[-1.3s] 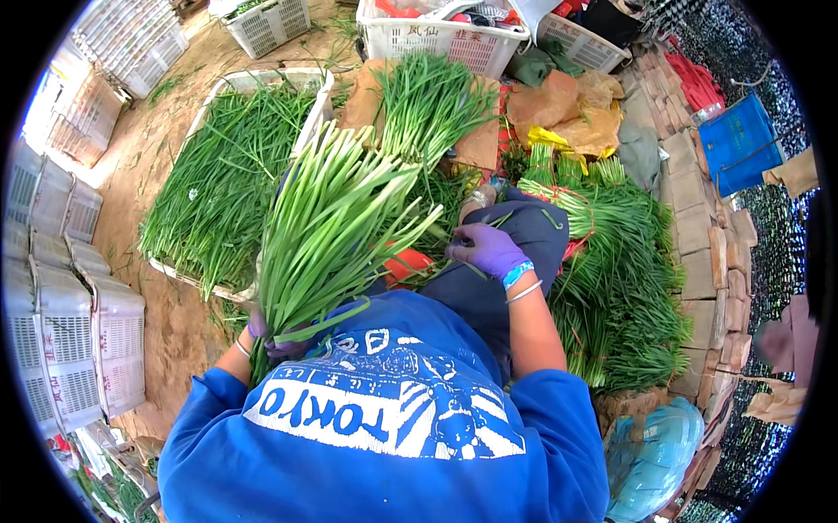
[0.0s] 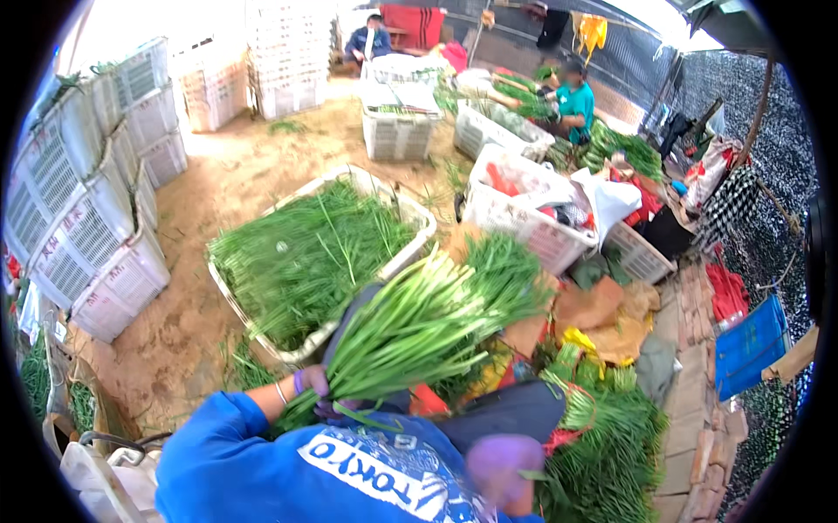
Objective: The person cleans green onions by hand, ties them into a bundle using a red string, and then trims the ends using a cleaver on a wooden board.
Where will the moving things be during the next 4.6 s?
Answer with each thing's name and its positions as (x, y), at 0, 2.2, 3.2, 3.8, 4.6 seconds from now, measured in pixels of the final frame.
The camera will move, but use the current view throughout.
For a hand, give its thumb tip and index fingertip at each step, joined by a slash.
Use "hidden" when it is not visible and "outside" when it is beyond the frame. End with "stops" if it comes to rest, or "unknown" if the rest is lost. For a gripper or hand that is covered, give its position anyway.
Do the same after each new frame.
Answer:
handful of green onions: (399, 327) (461, 387) (487, 425) (491, 444) (463, 444)
left hand: (320, 401)/(368, 406) (372, 442)/(415, 438) (387, 469)/(418, 388) (397, 468)/(455, 455) (499, 457)/(508, 425)
right hand: (488, 458)/(478, 448) (525, 421)/(502, 377) (582, 454)/(565, 382) (572, 455)/(561, 385) (553, 417)/(546, 374)

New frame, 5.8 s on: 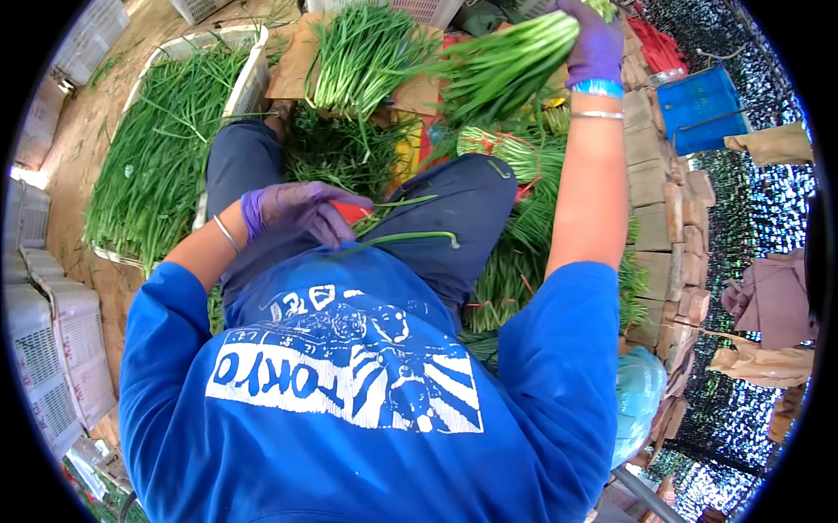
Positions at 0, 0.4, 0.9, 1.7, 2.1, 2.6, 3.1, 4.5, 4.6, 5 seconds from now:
handful of green onions: (508, 63) (513, 49) (454, 28) (313, 54) (313, 63) (303, 60) (297, 69) (304, 81) (308, 82) (333, 67)
left hand: (316, 171)/(365, 202) (340, 152)/(361, 148) (452, 123)/(459, 128) (305, 124)/(377, 96) (330, 187)/(341, 150) (338, 194)/(335, 158) (340, 202)/(338, 168) (347, 218)/(347, 177) (353, 219)/(354, 176) (362, 210)/(363, 174)
right hand: (575, 5)/outside outside outside (347, 227)/(318, 206) (324, 259)/(330, 252) (304, 134)/(298, 72) (339, 103)/(349, 77) (333, 95)/(331, 49) (344, 96)/(343, 60) (373, 72)/(375, 65)

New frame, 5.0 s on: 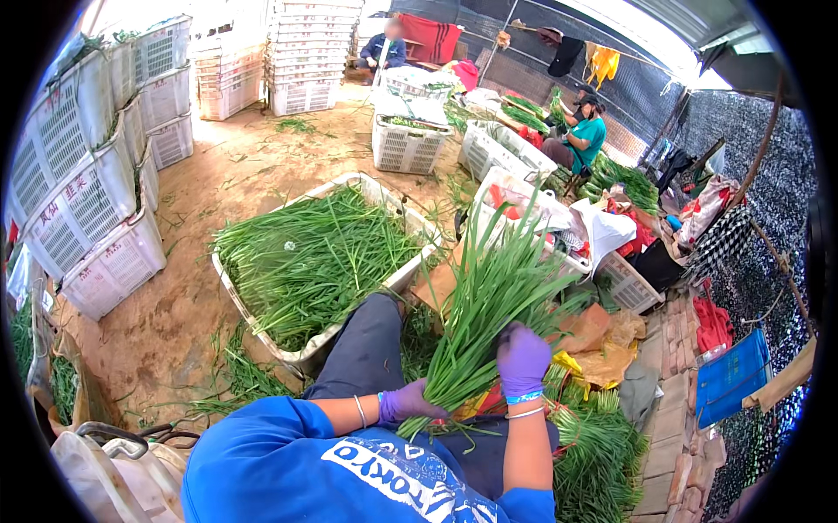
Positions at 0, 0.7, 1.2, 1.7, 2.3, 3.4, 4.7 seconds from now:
handful of green onions: (487, 314) (419, 284) (417, 280) (466, 269) (614, 380) (598, 382) (587, 374)
left hand: (448, 418)/(461, 395) (433, 349)/(444, 333) (435, 363)/(431, 338) (456, 345)/(465, 310) (439, 407)/(435, 404) (447, 348)/(454, 341) (480, 321)/(485, 310)
right hand: (510, 332)/(514, 328) (490, 354)/(490, 335) (398, 383)/(413, 354) (434, 355)/(439, 328) (551, 409)/(557, 383) (553, 410)/(553, 384) (543, 396)/(538, 373)

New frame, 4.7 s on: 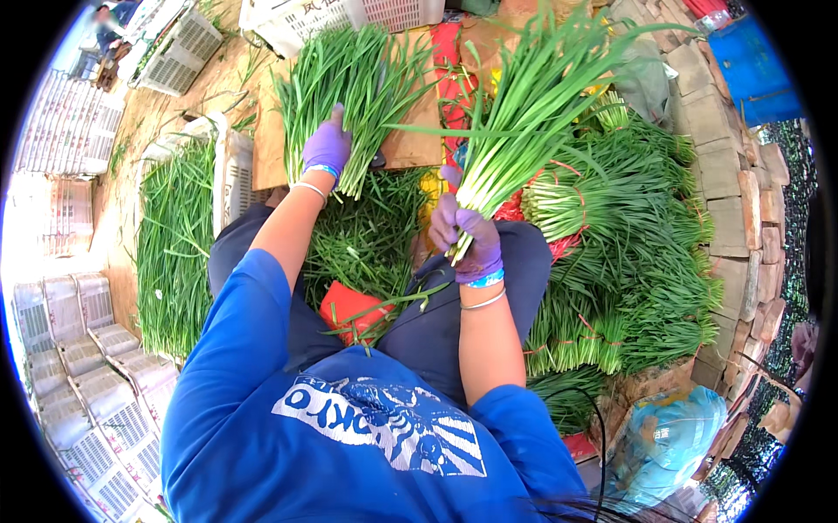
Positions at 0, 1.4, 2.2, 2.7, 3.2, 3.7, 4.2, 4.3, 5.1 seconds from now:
handful of green onions: (530, 124) (529, 119) (536, 115) (529, 119) (523, 126) (501, 117) (485, 111) (479, 112) (462, 109)
left hand: (350, 133)/(346, 115) (344, 159)/(364, 137) (339, 180)/(359, 149) (345, 174)/(347, 167) (329, 172)/(335, 166) (348, 197)/(345, 197) (352, 198)/(352, 197) (349, 198)/(348, 197) (392, 215)/(389, 215)
right hand: (468, 215)/(446, 169) (474, 218)/(446, 171) (481, 217)/(449, 169) (482, 216)/(451, 169) (477, 215)/(448, 170) (475, 216)/(443, 171) (472, 214)/(440, 176) (468, 215)/(435, 178) (447, 207)/(421, 173)

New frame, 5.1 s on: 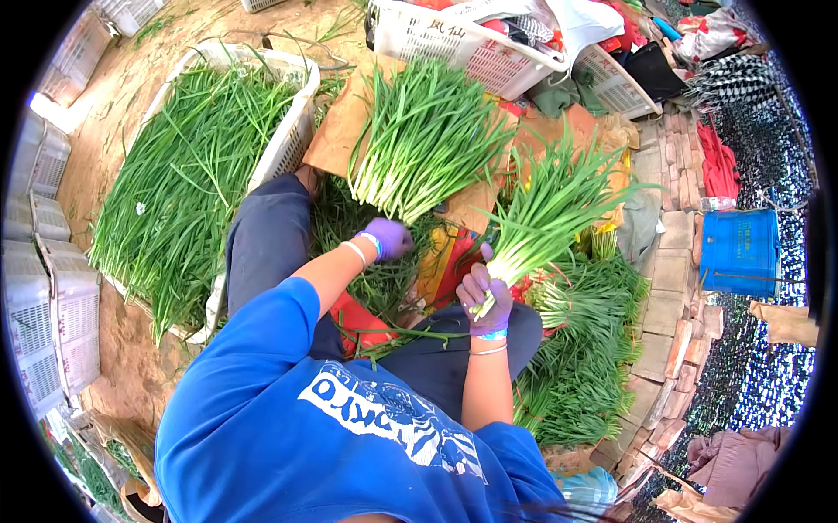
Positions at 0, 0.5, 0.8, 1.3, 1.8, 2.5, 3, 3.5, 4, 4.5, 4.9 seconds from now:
handful of green onions: (547, 216) (445, 133) hidden hidden hidden hidden hidden hidden hidden hidden hidden
large loose bunch of green onions: (422, 141) (409, 133) (436, 131) (436, 139) (435, 142) (411, 137) (410, 137) (443, 139) (423, 134) (422, 152) (422, 152)
left hand: (410, 250)/(404, 246) (370, 163)/(332, 139) (434, 188)/(382, 137) (430, 183)/(384, 132) (422, 197)/(380, 147) (411, 206)/(358, 173) (421, 203)/(368, 171) (434, 202)/(394, 156) (424, 195)/(378, 155) (383, 235)/(364, 175) (380, 300)/(391, 259)
right hand: (502, 279)/(486, 241) (404, 192)/(416, 202) (393, 197)/(406, 200) (439, 206)/(432, 214) (420, 202)/(414, 204) (411, 191)/(406, 193) (419, 194)/(417, 195) (438, 194)/(422, 196) (424, 187)/(440, 204) (501, 248)/(498, 241) (548, 372)/(536, 366)

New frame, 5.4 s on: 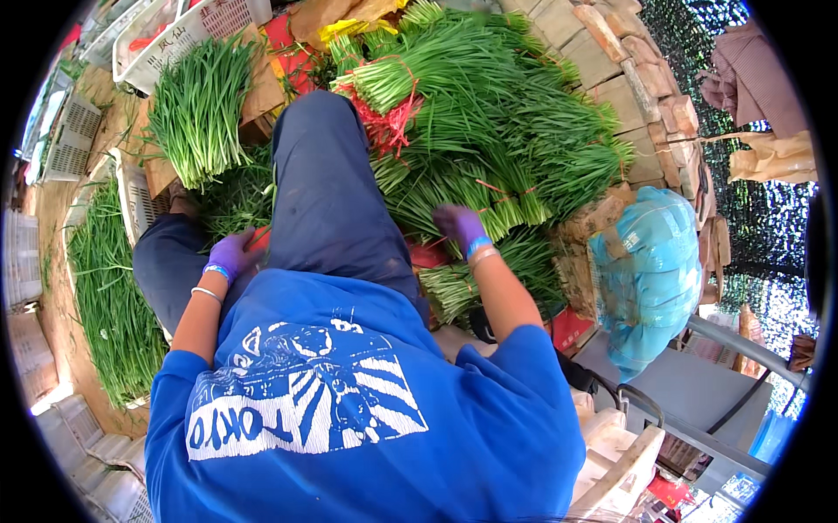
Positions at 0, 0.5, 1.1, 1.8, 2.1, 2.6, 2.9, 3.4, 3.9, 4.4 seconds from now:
red string: hidden hidden (357, 200) (278, 161) (272, 203) (269, 209) (244, 187) (254, 156) (263, 130) (259, 124)
left hand: (264, 251)/(256, 232) (253, 244)/(252, 239) (255, 232)/(249, 229) (274, 219)/(285, 204) (263, 228)/(271, 211) (263, 247)/(253, 205) (208, 220)/(209, 223) (207, 210)/(207, 215) (184, 183)/(185, 186) (179, 171)/(181, 170)
right hand: (441, 208)/(439, 211) (398, 150)/(413, 142) (359, 210)/(365, 213) (286, 224)/(274, 228) (286, 212)/(277, 212) (294, 182)/(274, 208) (271, 161)/(271, 186) (303, 175)/(302, 184) (256, 114)/(269, 123) (257, 99)/(268, 115)

